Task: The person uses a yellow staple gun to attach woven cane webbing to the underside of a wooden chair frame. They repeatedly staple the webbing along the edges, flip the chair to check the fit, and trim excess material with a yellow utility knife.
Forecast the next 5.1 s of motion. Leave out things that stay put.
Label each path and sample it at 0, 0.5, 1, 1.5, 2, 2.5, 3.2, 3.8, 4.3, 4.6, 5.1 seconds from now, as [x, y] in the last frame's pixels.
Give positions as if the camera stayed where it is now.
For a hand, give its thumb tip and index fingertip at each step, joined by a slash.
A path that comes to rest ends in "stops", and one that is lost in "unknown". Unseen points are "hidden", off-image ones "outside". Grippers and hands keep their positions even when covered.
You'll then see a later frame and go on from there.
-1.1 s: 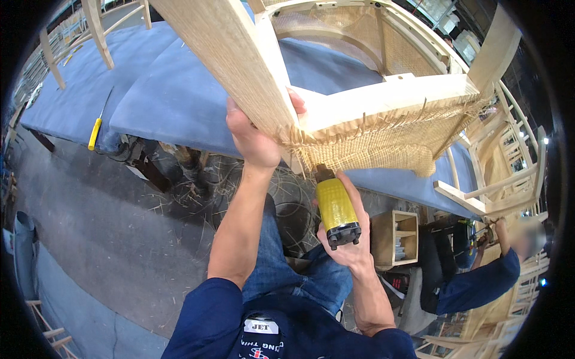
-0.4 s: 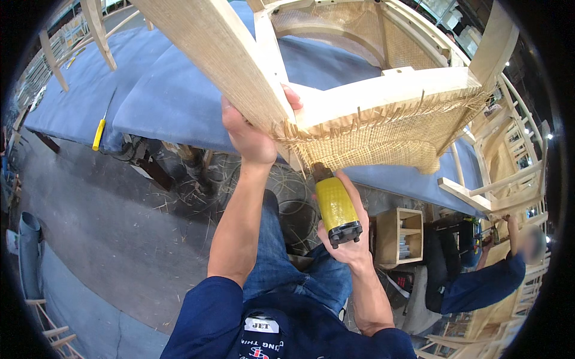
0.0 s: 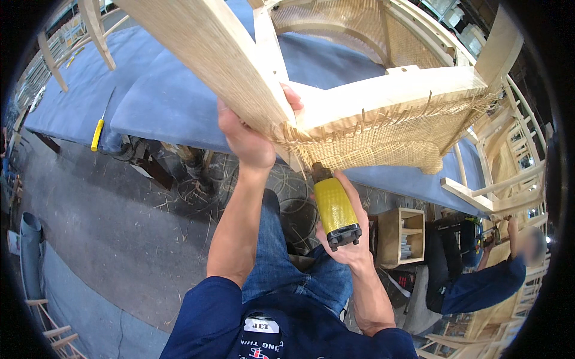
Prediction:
wooden chair with cane webbing: [355, 88] [346, 89] [345, 63] [315, 21] [324, 24] [317, 20] [317, 20] [290, 5] [295, 8] stops
yellow staple gun: [336, 206] [327, 209] [326, 238] [345, 242] [426, 217] [428, 137] [405, 151] [416, 150] stops
left hand: [227, 94]/[279, 89] [223, 101]/[272, 89] [240, 107]/[253, 95] [198, 29]/[188, 39] [228, 66]/[215, 52] [217, 59]/[208, 52] [123, 30]/[134, 39] outside outside outside outside
right hand: [324, 223]/[338, 172] [318, 225]/[333, 174] [328, 254]/[340, 217] [349, 261]/[362, 223] [427, 226]/[452, 196] [428, 124]/[433, 123] [415, 121]/[421, 115] [379, 13]/[372, 20] [377, 13]/[371, 21] [382, 13]/[375, 20] [388, 26]/[385, 28]

